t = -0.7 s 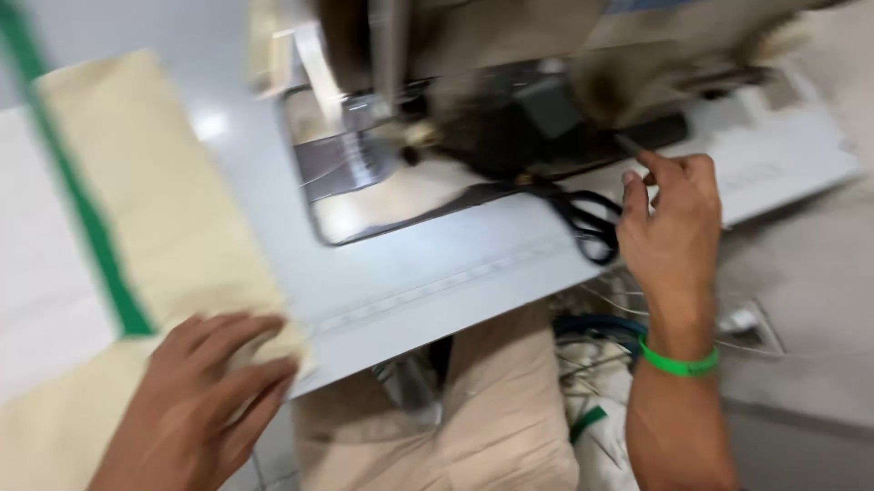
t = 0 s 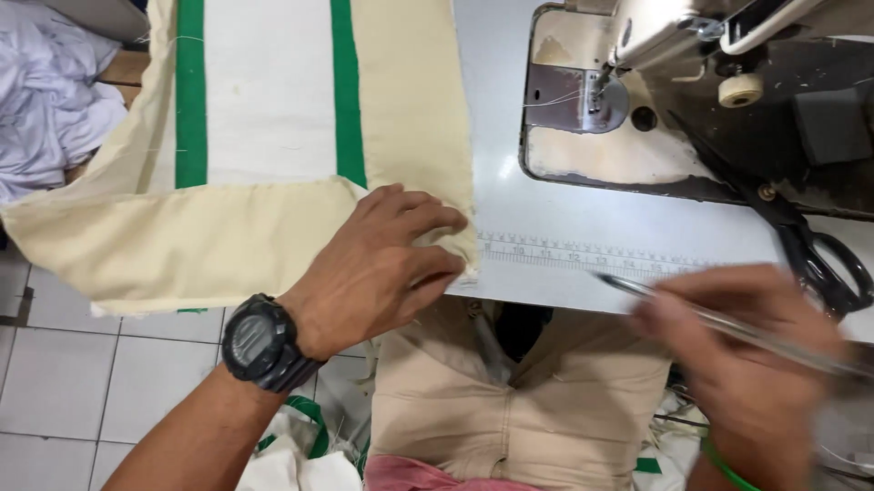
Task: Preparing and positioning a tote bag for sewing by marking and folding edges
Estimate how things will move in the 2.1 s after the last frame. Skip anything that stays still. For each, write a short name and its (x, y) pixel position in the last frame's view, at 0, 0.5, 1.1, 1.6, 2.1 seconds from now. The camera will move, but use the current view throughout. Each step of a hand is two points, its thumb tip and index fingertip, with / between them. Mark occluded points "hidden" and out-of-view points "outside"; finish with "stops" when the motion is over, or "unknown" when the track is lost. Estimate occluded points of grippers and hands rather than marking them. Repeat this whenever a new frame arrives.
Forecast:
clear ballpoint pen with black ends: (732, 327) (560, 270) (562, 262) (743, 327) (873, 225)
left hand: (457, 281)/(453, 276) (455, 284)/(453, 279) (455, 283)/(453, 281) (455, 286)/(453, 279) (477, 289)/(482, 288)
right hand: (666, 293)/(666, 292) (507, 231)/(536, 277) (507, 224)/(531, 270) (806, 263)/(755, 301) outside

